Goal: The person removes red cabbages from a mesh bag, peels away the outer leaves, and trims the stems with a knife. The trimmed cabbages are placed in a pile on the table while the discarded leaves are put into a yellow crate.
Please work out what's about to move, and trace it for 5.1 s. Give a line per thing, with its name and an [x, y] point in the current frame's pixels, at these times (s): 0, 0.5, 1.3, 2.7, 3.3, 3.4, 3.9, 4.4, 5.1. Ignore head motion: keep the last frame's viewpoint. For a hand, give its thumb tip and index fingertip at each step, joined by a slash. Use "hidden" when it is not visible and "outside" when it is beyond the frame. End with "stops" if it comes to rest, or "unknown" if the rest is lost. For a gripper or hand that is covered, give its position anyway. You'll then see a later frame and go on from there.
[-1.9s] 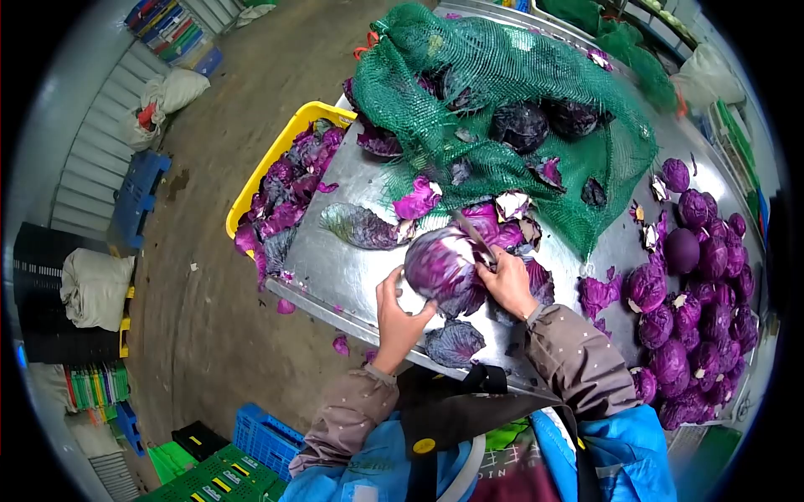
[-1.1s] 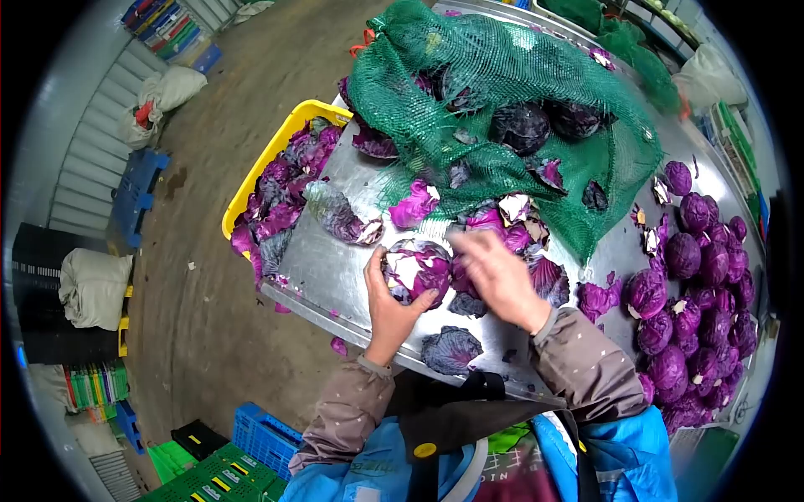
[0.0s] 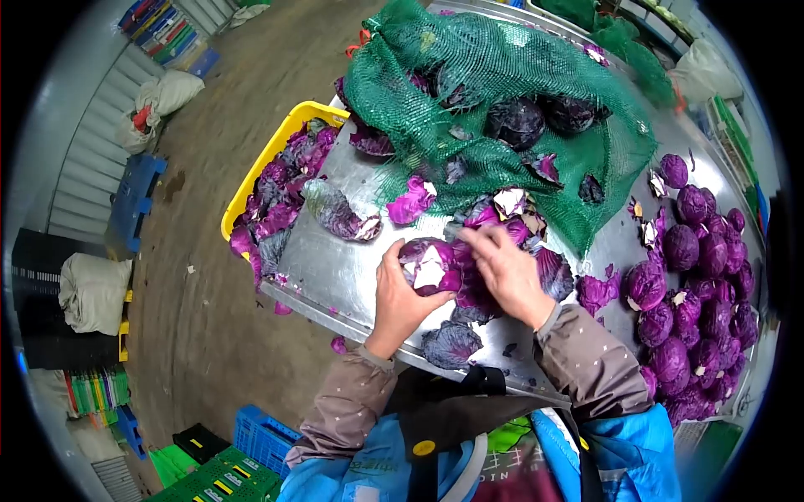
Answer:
curved knife: [462, 233] [446, 223] [469, 222] [487, 218] [481, 246] [477, 239] [468, 212] [483, 242] [479, 229]
red cabbage: [428, 269] [443, 256] [446, 269] [464, 269] [475, 260] [475, 258] [478, 253] [470, 279] [455, 274]
left hand: [451, 293]/[401, 241] [465, 280]/[426, 232] [457, 295]/[418, 245] [469, 301]/[454, 235] [487, 284]/[448, 234] [488, 279]/[449, 231] [498, 276]/[459, 232] [485, 303]/[447, 259] [454, 307]/[442, 251]
right hand: [474, 260]/[463, 231] [458, 236]/[452, 214] [476, 256]/[481, 241] [495, 241]/[500, 232] [503, 276]/[488, 244] [505, 271]/[489, 237] [486, 214]/[482, 212] [489, 278]/[501, 260] [475, 270]/[476, 251]

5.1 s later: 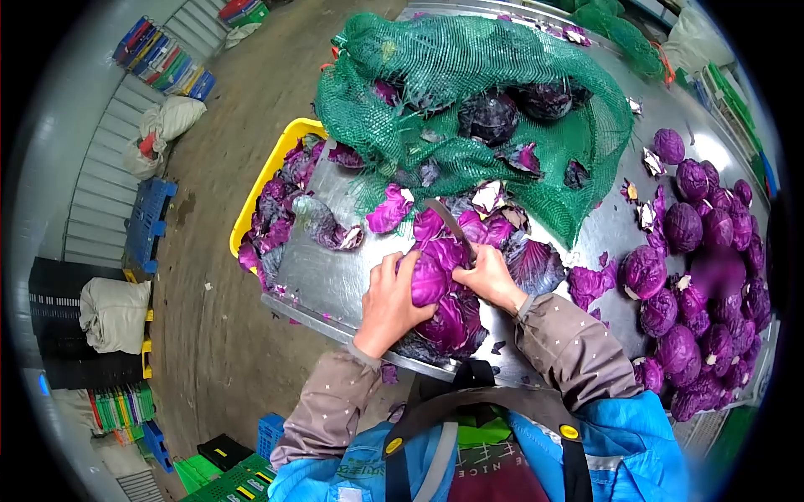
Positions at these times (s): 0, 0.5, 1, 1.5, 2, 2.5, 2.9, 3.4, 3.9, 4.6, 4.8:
curved knife: [454, 230] [440, 240] [400, 276] [410, 265] [428, 261] [431, 287] [449, 236] [483, 219] [455, 250] [441, 323] [443, 323]
red cabbage: [431, 275] [382, 292] [388, 292] [389, 298] [413, 293] [418, 290] [427, 299] [411, 298] [417, 293] [435, 302] [441, 302]
left hand: [431, 308]/[414, 255] [407, 310]/[363, 281] [421, 312]/[390, 284] [417, 310]/[382, 282] [434, 303]/[407, 273] [441, 305]/[414, 274] [439, 324]/[401, 261] [374, 302]/[416, 275] [367, 282]/[427, 275] [386, 284]/[439, 286] [399, 283]/[447, 286]
right hand: [451, 270]/[453, 251] [436, 285]/[454, 224] [415, 318]/[426, 268] [434, 296]/[427, 267] [444, 287]/[444, 247] [448, 285]/[450, 258] [454, 273]/[463, 213] [480, 260]/[484, 215] [452, 296]/[450, 255] [476, 314]/[468, 277] [487, 288]/[486, 278]

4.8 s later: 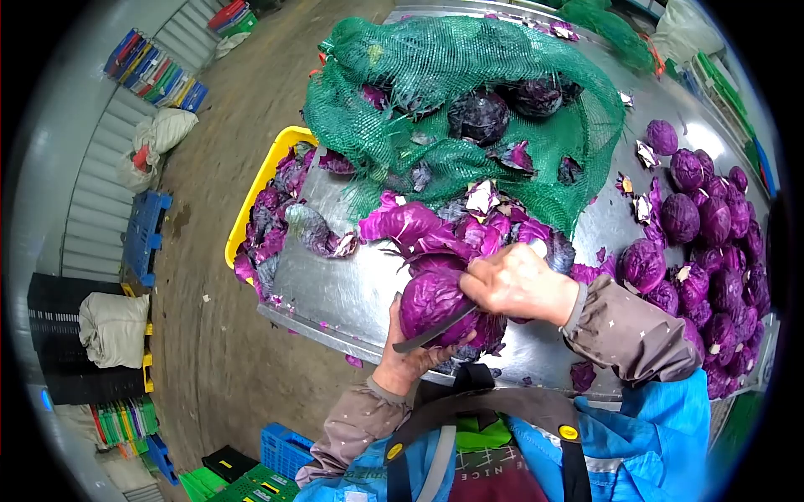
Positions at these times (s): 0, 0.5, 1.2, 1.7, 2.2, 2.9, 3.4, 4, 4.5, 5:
curved knife: [440, 328] [454, 266] [495, 306] [706, 324] [732, 324] [526, 105] [587, 246] [467, 258] [465, 231] [457, 280]
red cabbage: [438, 306] [427, 308] [464, 300] [669, 290] [709, 314] stops
red cabbage: [479, 117] [479, 117] [479, 117] [479, 117] [479, 117] [491, 111] [532, 299] [428, 257] [446, 255] [428, 283]
left hand: [393, 289]/[444, 290] [457, 329]/[443, 291] [416, 273]/[453, 273] [696, 293]/[683, 269] [556, 136]/[554, 111] [507, 127]/[462, 93] [514, 279]/[528, 278] [443, 281]/[402, 230] [466, 279]/[438, 234] [435, 299]/[384, 264]
right hand: [484, 291]/[482, 280] [471, 304]/[459, 258] [506, 336]/[518, 281] [688, 334]/[695, 318] [710, 320]/[712, 315] [514, 116]/[515, 123] [576, 279]/[581, 279] [484, 289]/[485, 271] [484, 255]/[482, 248] [460, 297]/[471, 285]

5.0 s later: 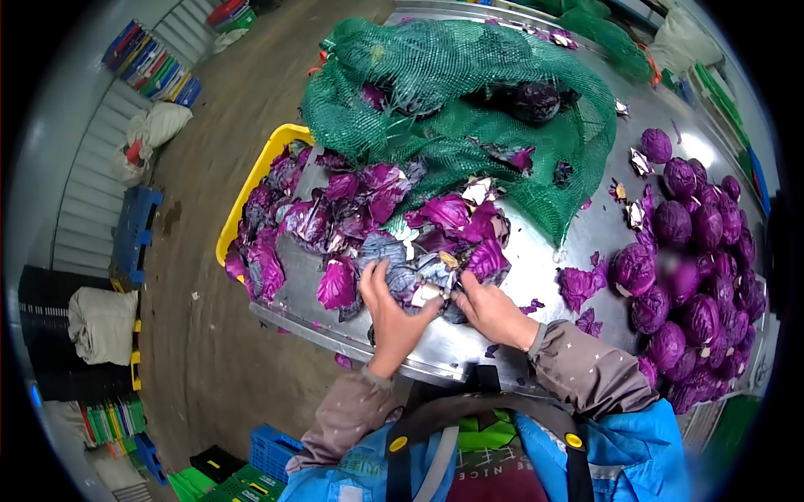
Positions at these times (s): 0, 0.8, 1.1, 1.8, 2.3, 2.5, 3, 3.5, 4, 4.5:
curved knife: [452, 281] [414, 227] [437, 229] [434, 261] [443, 218] [447, 218] [434, 251] [409, 238] [457, 242] [421, 229]
red cabbage: [425, 284] [416, 274] [388, 285] [426, 279] [443, 273] [415, 281] [420, 283] [420, 282] [415, 279] [430, 277]
left hand: [431, 299]/[381, 263] [431, 291]/[392, 254] [382, 295]/[344, 269] [449, 296]/[398, 253] [457, 294]/[422, 248] [420, 311]/[393, 255] [440, 296]/[393, 259] [437, 301]/[401, 257] [433, 294]/[386, 255] [444, 301]/[402, 257]
right hand: [456, 298]/[466, 286] [431, 240]/[424, 229] [447, 252]/[451, 240] [452, 291]/[437, 261] [459, 238]/[467, 229] [453, 243]/[462, 227] [455, 275]/[441, 248] [429, 258]/[425, 240] [465, 270]/[463, 249] [434, 242]/[431, 227]

